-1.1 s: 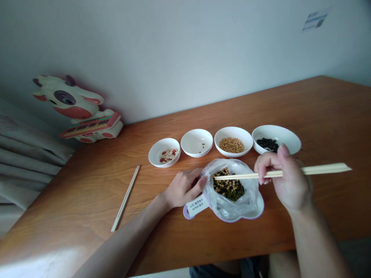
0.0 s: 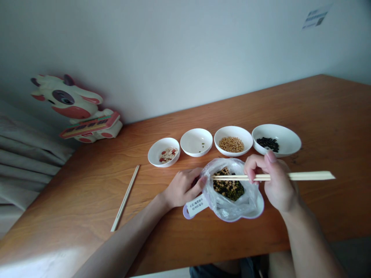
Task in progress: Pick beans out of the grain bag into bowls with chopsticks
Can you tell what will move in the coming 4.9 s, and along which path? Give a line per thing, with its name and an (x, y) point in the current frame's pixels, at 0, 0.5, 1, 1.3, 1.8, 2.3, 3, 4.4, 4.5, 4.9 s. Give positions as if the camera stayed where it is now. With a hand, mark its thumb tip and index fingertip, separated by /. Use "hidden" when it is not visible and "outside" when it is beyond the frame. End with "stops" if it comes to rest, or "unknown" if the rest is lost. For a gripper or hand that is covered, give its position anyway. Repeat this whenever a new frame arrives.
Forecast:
pair of wooden chopsticks: (274, 177) (269, 177) (281, 177) (273, 179) (270, 179) (272, 180) (270, 179) (297, 161) (301, 168) (269, 175)
right hand: (268, 153)/(254, 184) (259, 156)/(253, 184) (286, 151)/(262, 183) (275, 155)/(256, 185) (268, 156)/(254, 185) (275, 158)/(254, 185) (272, 159)/(255, 186) outside/(310, 167) (365, 142)/(304, 170) (264, 151)/(252, 183)

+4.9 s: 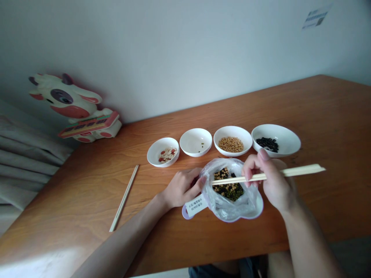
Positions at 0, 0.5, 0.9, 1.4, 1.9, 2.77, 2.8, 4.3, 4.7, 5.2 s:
pair of wooden chopsticks: (268, 175) (275, 175) (268, 177) (264, 177) (272, 179) (288, 173) (287, 172) (279, 178) stops
right hand: (263, 151)/(251, 183) (268, 153)/(254, 183) (257, 157)/(249, 187) (252, 158)/(249, 187) (262, 157)/(259, 190) (280, 149)/(261, 176) (279, 149)/(261, 175) (286, 154)/(260, 184) (283, 157)/(257, 183) (276, 157)/(258, 184)

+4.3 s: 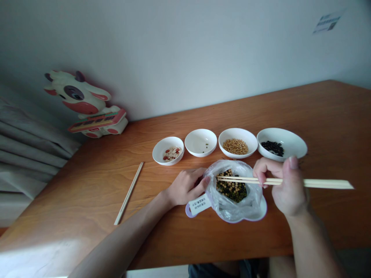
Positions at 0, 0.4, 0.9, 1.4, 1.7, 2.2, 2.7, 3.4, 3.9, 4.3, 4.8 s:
pair of wooden chopsticks: (285, 181) (283, 182) (283, 181) (292, 183) (301, 183) (308, 165) (302, 168) (300, 181) (301, 182) (295, 182) (302, 183)
right hand: (292, 159)/(264, 187) (290, 161)/(262, 186) (282, 161)/(263, 187) (296, 160)/(268, 188) (332, 156)/(282, 186) outside/(317, 171) outside/(318, 175) (320, 154)/(279, 185) (308, 157)/(276, 187) (298, 158)/(271, 186) (321, 158)/(281, 188)

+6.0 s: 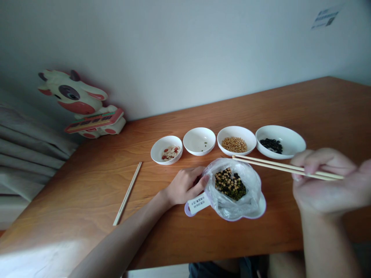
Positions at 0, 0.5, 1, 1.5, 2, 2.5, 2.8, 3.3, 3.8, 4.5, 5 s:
pair of wooden chopsticks: (300, 171) (308, 162) (302, 177) (294, 178) (293, 178) (299, 178) (298, 172) (303, 165) (305, 166) (306, 169) (301, 169)
right hand: outside/(313, 176) outside/(321, 169) (349, 148)/(291, 181) (305, 155)/(269, 182) (302, 156)/(268, 182) (348, 151)/(285, 183) outside/(307, 178) outside/(316, 173) outside/(307, 167) outside/(299, 163) outside/(304, 171)

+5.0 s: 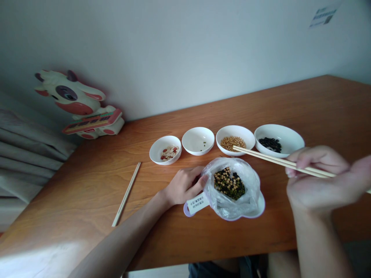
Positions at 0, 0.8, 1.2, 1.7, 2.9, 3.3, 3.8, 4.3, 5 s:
pair of wooden chopsticks: (300, 168) (282, 177) (278, 177) (279, 177) (276, 179) (281, 180) (277, 180) (280, 179) (297, 167)
right hand: outside/(303, 170) (301, 155)/(262, 182) (287, 155)/(259, 183) (282, 154)/(260, 183) (275, 157)/(258, 185) (284, 156)/(261, 185) (276, 158)/(257, 185) (283, 156)/(260, 185) outside/(311, 173)

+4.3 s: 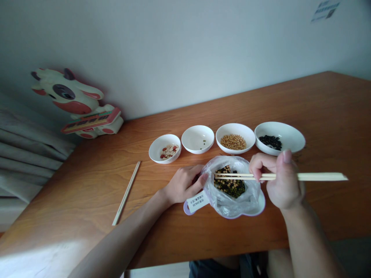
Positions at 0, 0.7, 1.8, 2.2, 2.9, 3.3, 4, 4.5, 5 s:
pair of wooden chopsticks: (281, 177) (298, 165) (281, 173) (271, 175) (283, 174) (288, 171) (296, 175) stops
right hand: (284, 153)/(260, 183) outside/(312, 171) (289, 144)/(264, 180) (268, 151)/(254, 183) (281, 144)/(275, 184) (290, 143)/(273, 180) (305, 151)/(272, 180) (316, 148)/(275, 181) (315, 149)/(274, 180)

